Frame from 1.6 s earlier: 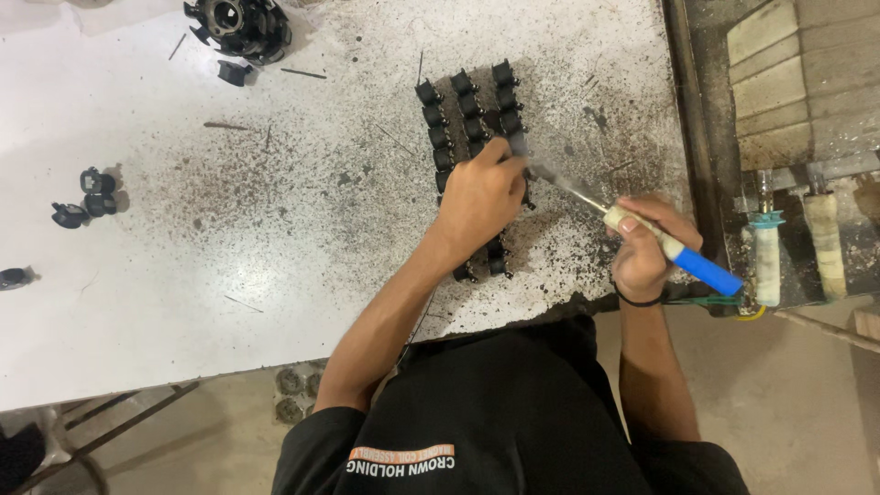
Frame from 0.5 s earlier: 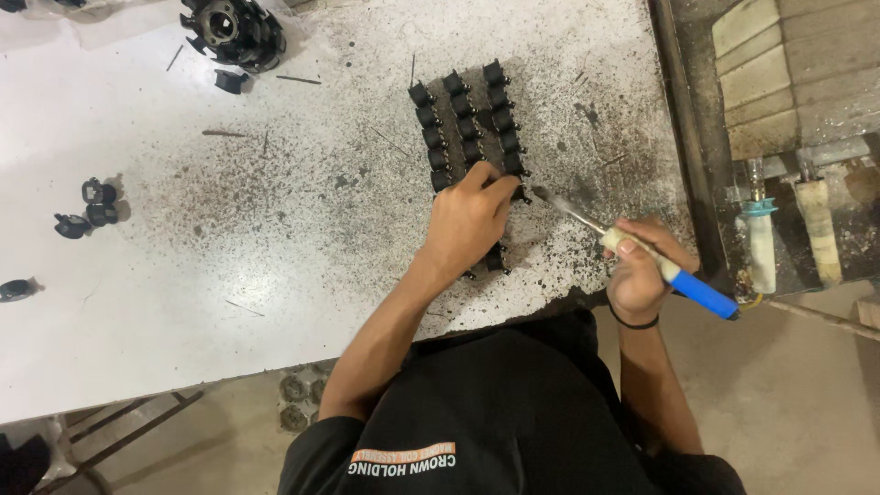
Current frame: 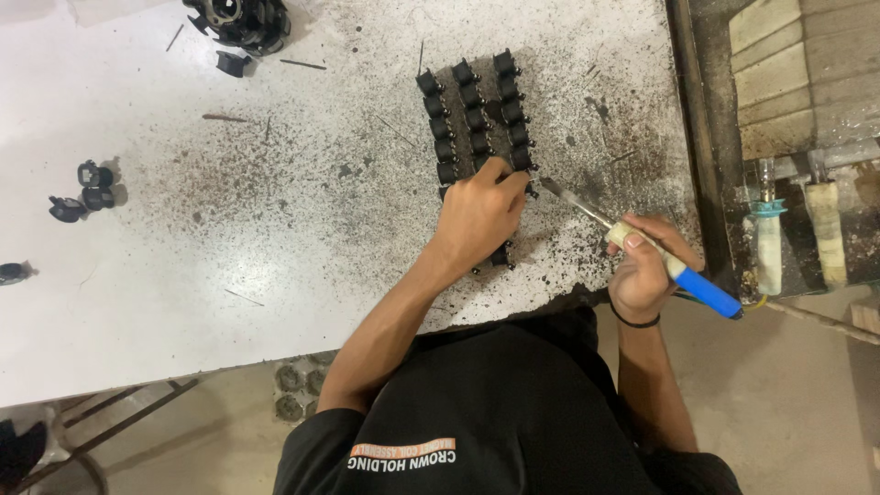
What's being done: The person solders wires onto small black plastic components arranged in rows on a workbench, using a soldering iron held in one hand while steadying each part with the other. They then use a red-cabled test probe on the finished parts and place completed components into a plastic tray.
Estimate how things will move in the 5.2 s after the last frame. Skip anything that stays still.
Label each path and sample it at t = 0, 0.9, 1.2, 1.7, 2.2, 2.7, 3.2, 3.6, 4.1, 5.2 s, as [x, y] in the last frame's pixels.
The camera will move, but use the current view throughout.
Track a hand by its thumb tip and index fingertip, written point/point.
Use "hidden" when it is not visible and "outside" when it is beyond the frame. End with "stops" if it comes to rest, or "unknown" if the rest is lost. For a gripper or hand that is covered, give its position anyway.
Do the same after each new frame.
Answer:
soldering iron with blue and cream handle: [659, 256] [658, 257] [658, 253] [661, 251] [659, 249] [663, 251] [658, 251] [789, 289] outside hidden
small coil of solder wire: hidden hidden hidden hidden hidden hidden hidden [504, 198] [515, 212] [576, 271]
left hand: [516, 191]/[524, 178] [514, 191]/[522, 180] [519, 187]/[525, 178] [524, 188]/[531, 177] [523, 187]/[530, 176] [517, 188]/[525, 179] [520, 185]/[524, 176] [515, 186]/[508, 181] [534, 198]/[535, 194] [615, 259]/[611, 247]
right hand: [636, 239]/[629, 218] [633, 239]/[629, 220] [635, 235]/[630, 218] [637, 236]/[631, 218] [640, 236]/[636, 217] [643, 236]/[638, 219] [639, 233]/[632, 215] [800, 269]/[787, 244] outside [615, 280]/[609, 272]

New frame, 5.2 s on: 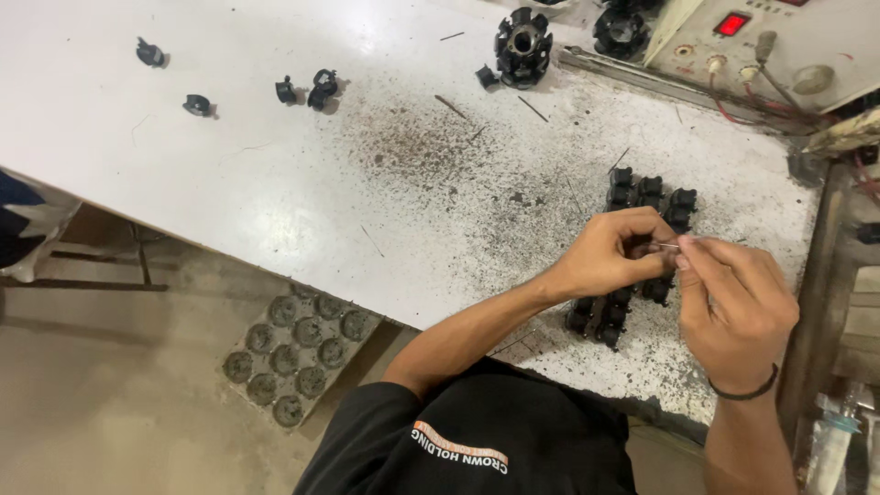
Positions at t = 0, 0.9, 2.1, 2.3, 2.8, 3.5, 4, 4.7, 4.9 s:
small coil of solder wire: [643, 249] [677, 305] [673, 328] [664, 327] [676, 337] [677, 348] [666, 351] stops
left hand: [674, 260]/[672, 254] [691, 320]/[692, 319] [693, 346]/[691, 346] [693, 327]/[676, 340] [687, 326]/[703, 345] [684, 375]/[694, 364] [670, 378]/[685, 372] stops
right hand: [682, 254]/[687, 238] [705, 328]/[713, 326] [737, 376]/[751, 373] [732, 370]/[752, 366] [694, 360]/[735, 346] [700, 387]/[733, 390] [681, 385]/[713, 398] [685, 386]/[714, 407] [694, 389]/[712, 403]

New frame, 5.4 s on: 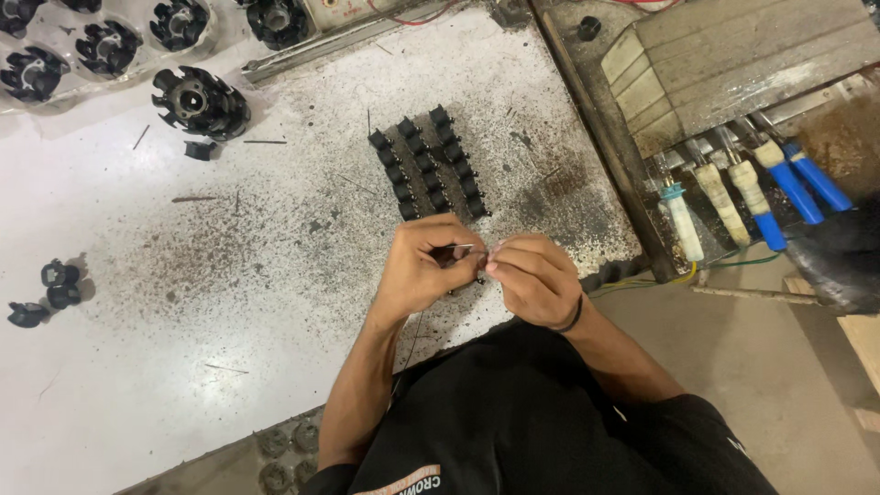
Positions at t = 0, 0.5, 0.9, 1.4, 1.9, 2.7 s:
small coil of solder wire: [451, 253] [459, 259] [458, 260] [462, 254] [463, 257] [468, 258]
left hand: [479, 259]/[484, 252] [492, 266]/[494, 258] [494, 266]/[492, 260] [488, 254]/[497, 246] [494, 262]/[499, 252] [493, 269]/[493, 260]
right hand: [492, 256]/[493, 263] [498, 266]/[506, 280] [494, 274]/[508, 273] [504, 252]/[505, 262] [502, 259]/[515, 267] [506, 276]/[511, 269]

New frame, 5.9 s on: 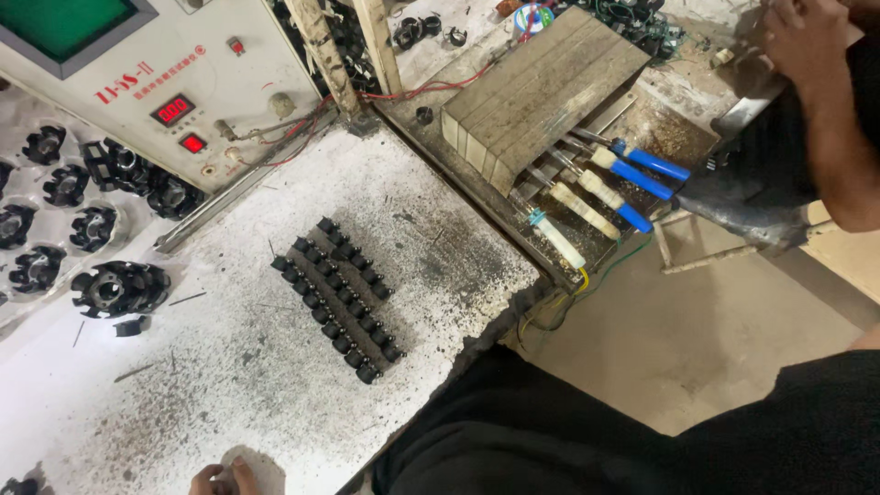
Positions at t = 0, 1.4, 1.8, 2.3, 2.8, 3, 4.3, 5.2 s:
two-pronged test probe with red cable: hidden [420, 193] [442, 255] [425, 248] [426, 250] [427, 252] [420, 247] [414, 236]
right hand: [772, 50]/[762, 33] [424, 198]/[420, 184] [452, 253]/[432, 250] [423, 251]/[421, 246] [425, 254]/[423, 249] [425, 256]/[422, 250] [419, 249]/[416, 245] [408, 237]/[408, 232]

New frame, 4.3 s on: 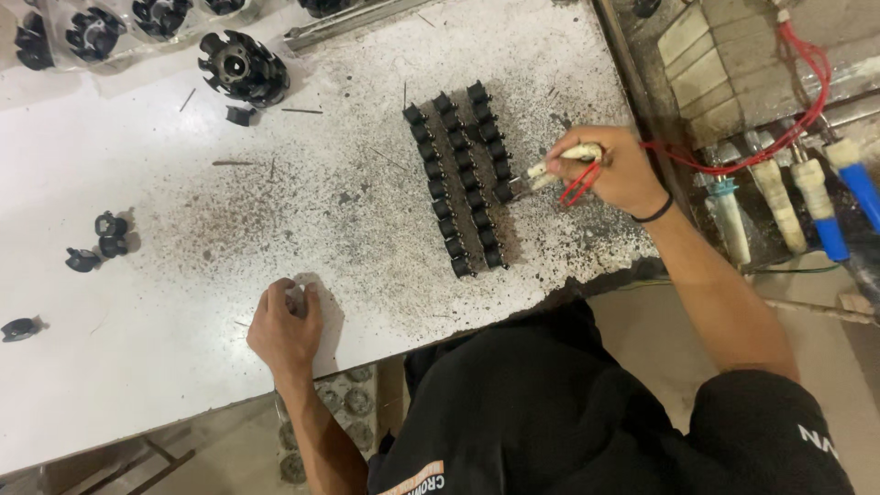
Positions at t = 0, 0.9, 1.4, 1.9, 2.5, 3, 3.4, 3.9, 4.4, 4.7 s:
two-pronged test probe with red cable: [554, 166] [550, 151] [550, 122] [552, 109] [545, 93] [534, 91] [532, 69] [508, 74] [502, 82] [503, 99]
right hand: [553, 168]/[551, 162] [544, 149]/[544, 144] [548, 123]/[549, 117] [549, 113]/[548, 107] [542, 96]/[542, 90] [532, 88]/[532, 80] [525, 65]/[524, 58] [504, 75]/[505, 67] [500, 82]/[499, 75] [500, 98]/[499, 92]

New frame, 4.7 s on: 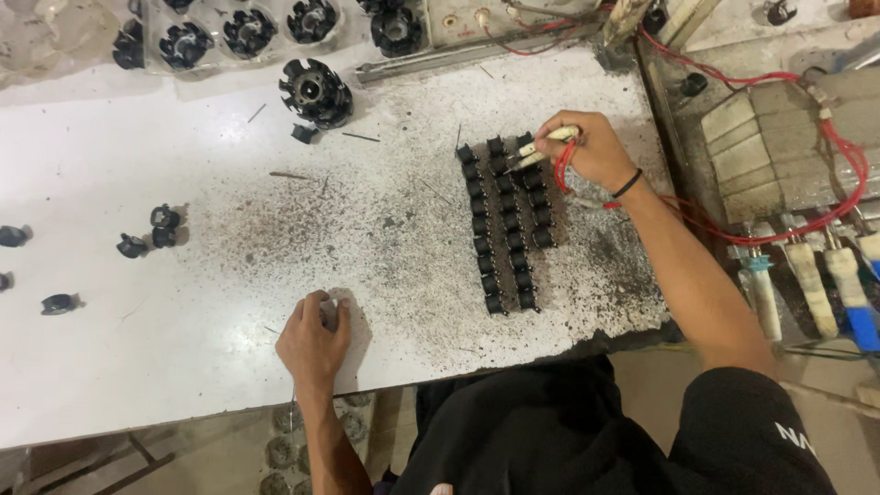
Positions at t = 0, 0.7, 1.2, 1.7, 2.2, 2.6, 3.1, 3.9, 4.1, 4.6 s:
two-pronged test probe with red cable: [542, 146] [545, 169] [551, 185] [563, 201] [571, 221] [558, 224] [566, 246] [574, 265] [588, 284] [579, 288]
right hand: [539, 145]/[539, 139] [543, 164]/[543, 158] [551, 184]/[552, 176] [560, 202]/[561, 196] [568, 223]/[568, 214] [554, 223]/[553, 216] [563, 246]/[565, 236] [570, 272]/[572, 260] [585, 289]/[588, 277] [572, 294]/[574, 280]

